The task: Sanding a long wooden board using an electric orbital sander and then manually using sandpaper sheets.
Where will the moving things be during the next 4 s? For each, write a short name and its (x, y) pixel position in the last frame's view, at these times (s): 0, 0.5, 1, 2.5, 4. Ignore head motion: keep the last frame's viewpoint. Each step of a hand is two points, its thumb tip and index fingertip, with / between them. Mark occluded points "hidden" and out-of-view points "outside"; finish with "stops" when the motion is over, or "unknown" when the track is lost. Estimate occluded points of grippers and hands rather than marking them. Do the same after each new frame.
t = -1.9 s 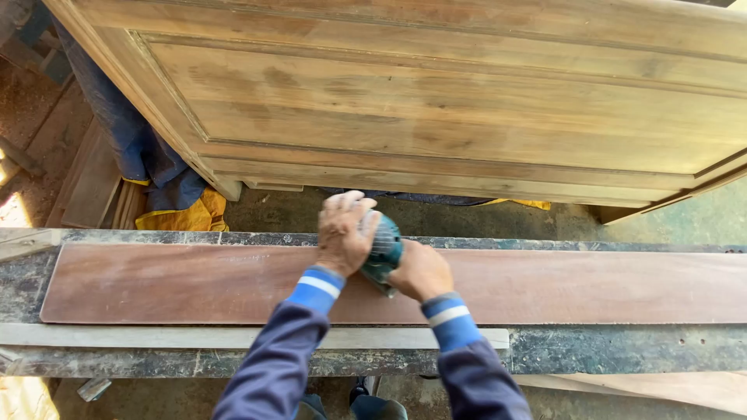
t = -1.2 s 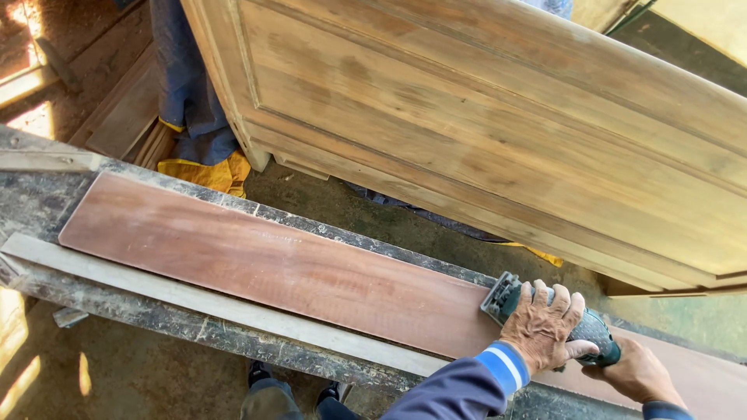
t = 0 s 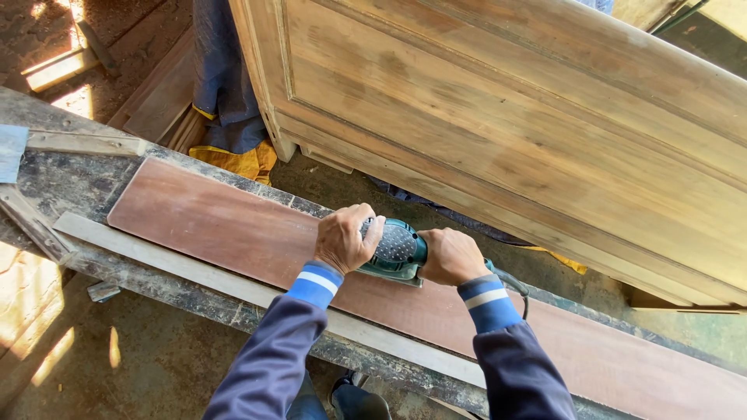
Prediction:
teal electric orbital sander: (390, 249) (506, 307) (499, 323) (151, 209) (493, 371)
left hand: (383, 215)/(371, 223) (499, 284)/(485, 279) (497, 310)/(479, 300) (115, 149)/(128, 168) (507, 344)/(482, 332)
right hand: (422, 268)/(417, 249) (529, 339)/(534, 314) (535, 354)/(534, 321) (171, 239)/(186, 208) unknown

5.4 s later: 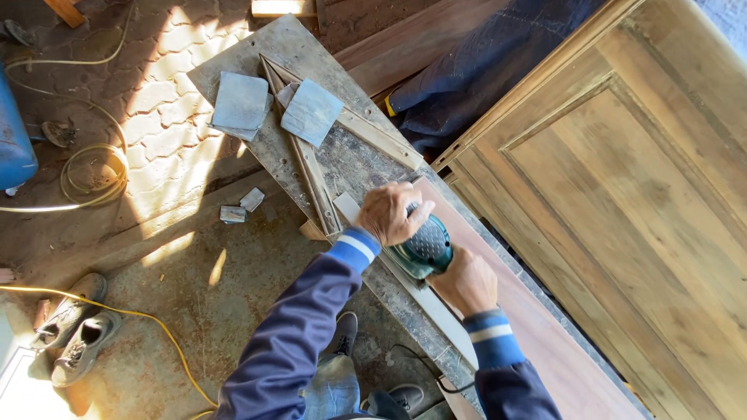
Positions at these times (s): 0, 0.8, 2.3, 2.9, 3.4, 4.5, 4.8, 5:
teal electric orbital sander: (421, 243) (513, 354) (425, 242) (477, 284) (591, 395) (417, 223) (425, 241) (459, 282)
left hand: (430, 203)/(415, 208) (537, 323)/(512, 323) (431, 200)/(417, 207) (490, 240)/(472, 247) (627, 373)/(593, 365) (427, 181)/(416, 185) (433, 198)/(420, 206) (471, 239)/(456, 244)
right hand: (430, 274)/(443, 254) (518, 392)/(531, 377) (434, 272)/(448, 254) (483, 317)/(497, 292) outside/(597, 416) (427, 257)/(441, 235) (435, 274)/(446, 252) (469, 313)/(480, 296)

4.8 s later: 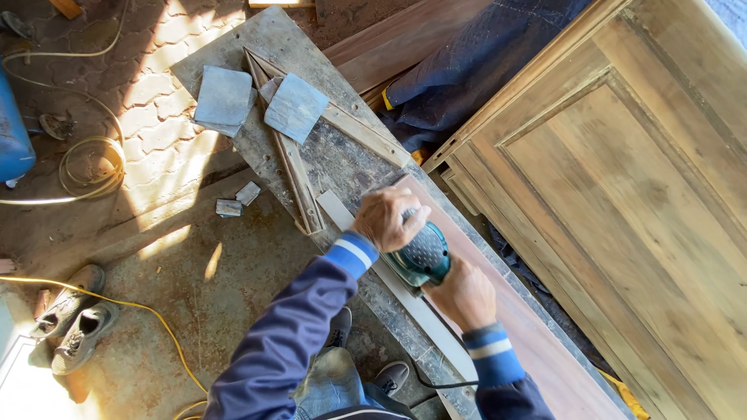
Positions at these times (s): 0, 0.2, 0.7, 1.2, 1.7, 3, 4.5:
teal electric orbital sander: (418, 251) (453, 293) (551, 401) (524, 377) (430, 260) outside (416, 213)
left hand: (425, 209)/(413, 215) (464, 251)/(450, 254) (583, 379)/(555, 369) (551, 349)/(527, 345) (438, 219)/(427, 223) (498, 371)/(513, 330) (443, 175)/(417, 182)
right hand: (428, 284)/(440, 262) (463, 324)/(474, 306) outside (527, 416)/(541, 398) (441, 291)/(451, 276) outside/(590, 408) (421, 248)/(436, 236)

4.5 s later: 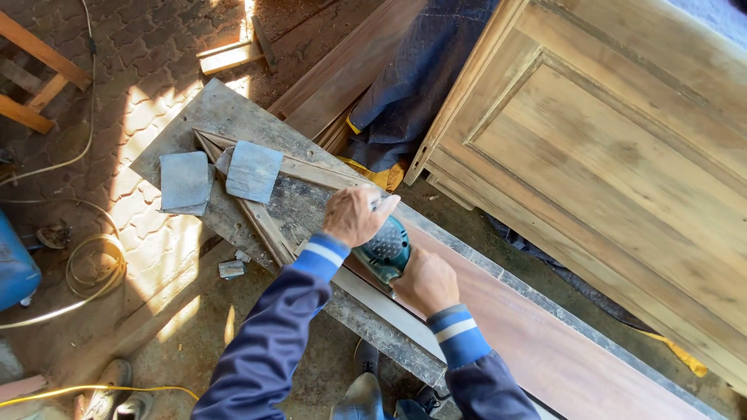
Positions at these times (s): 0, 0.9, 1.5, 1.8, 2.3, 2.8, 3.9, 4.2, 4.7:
teal electric orbital sander: (381, 244) (511, 336) outside outside outside outside outside outside outside
left hand: (394, 201)/(374, 213) (521, 291)/(499, 297) (687, 415)/(658, 396) outside outside outside outside outside outside
right hand: (395, 277)/(408, 260) (530, 379)/(532, 354) outside outside outside outside outside outside outside

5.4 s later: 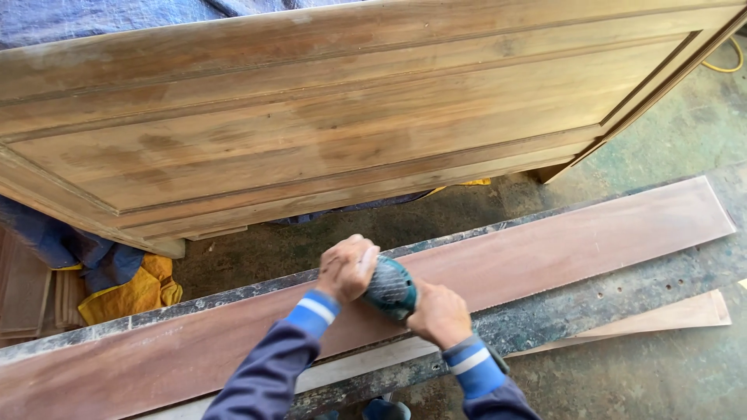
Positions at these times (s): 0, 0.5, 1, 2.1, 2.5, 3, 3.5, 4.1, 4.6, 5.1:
teal electric orbital sander: (386, 286) (499, 245) (512, 237) (251, 315) (162, 360) (253, 338) (433, 284) (553, 268) (527, 289) (436, 322)
left hand: (374, 251)/(372, 257) (498, 204)/(489, 212) (513, 194)/(503, 201) (226, 281)/(230, 285) (124, 334)/(138, 335) (230, 303)/(235, 305) (438, 263)/(425, 234) (573, 262)/(562, 228) (544, 284)/(538, 249) (442, 322)/(438, 282)
right hand: (411, 314)/(412, 290) (513, 277)/(521, 261) (528, 268)/(539, 264) (268, 335)/(279, 312) (212, 370)/(215, 354) (274, 362)/(283, 330) (438, 315)/(452, 293) (556, 304)/(569, 296) (528, 323)/(542, 317) (444, 358)/(458, 338)

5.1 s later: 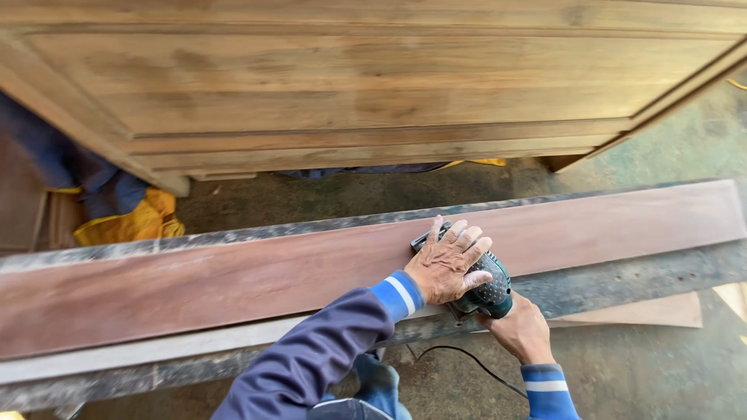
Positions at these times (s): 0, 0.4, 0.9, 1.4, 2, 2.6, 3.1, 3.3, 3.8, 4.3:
teal electric orbital sander: (476, 280) (359, 301) (251, 316) (418, 268) (525, 238) (371, 233) (218, 251) (190, 255) (269, 275) (232, 317)
left hand: (489, 278)/(487, 241) (363, 269)/(352, 264) (234, 278)/(231, 290) (283, 287)/(250, 257) (404, 320)/(407, 301) (314, 230)/(295, 202) (177, 203)/(184, 219) (142, 210)/(156, 221) (247, 248)/(248, 254) (203, 292)/(207, 301)
right hand: (477, 316)/(492, 299) (380, 329)/(388, 304) (298, 337)/(292, 312) (439, 310)/(453, 293) (535, 281)/(554, 279) (396, 262)/(407, 248) (244, 274)/(251, 248) (218, 277)/(226, 251) (305, 292)/(307, 269) (273, 331)/(275, 304)

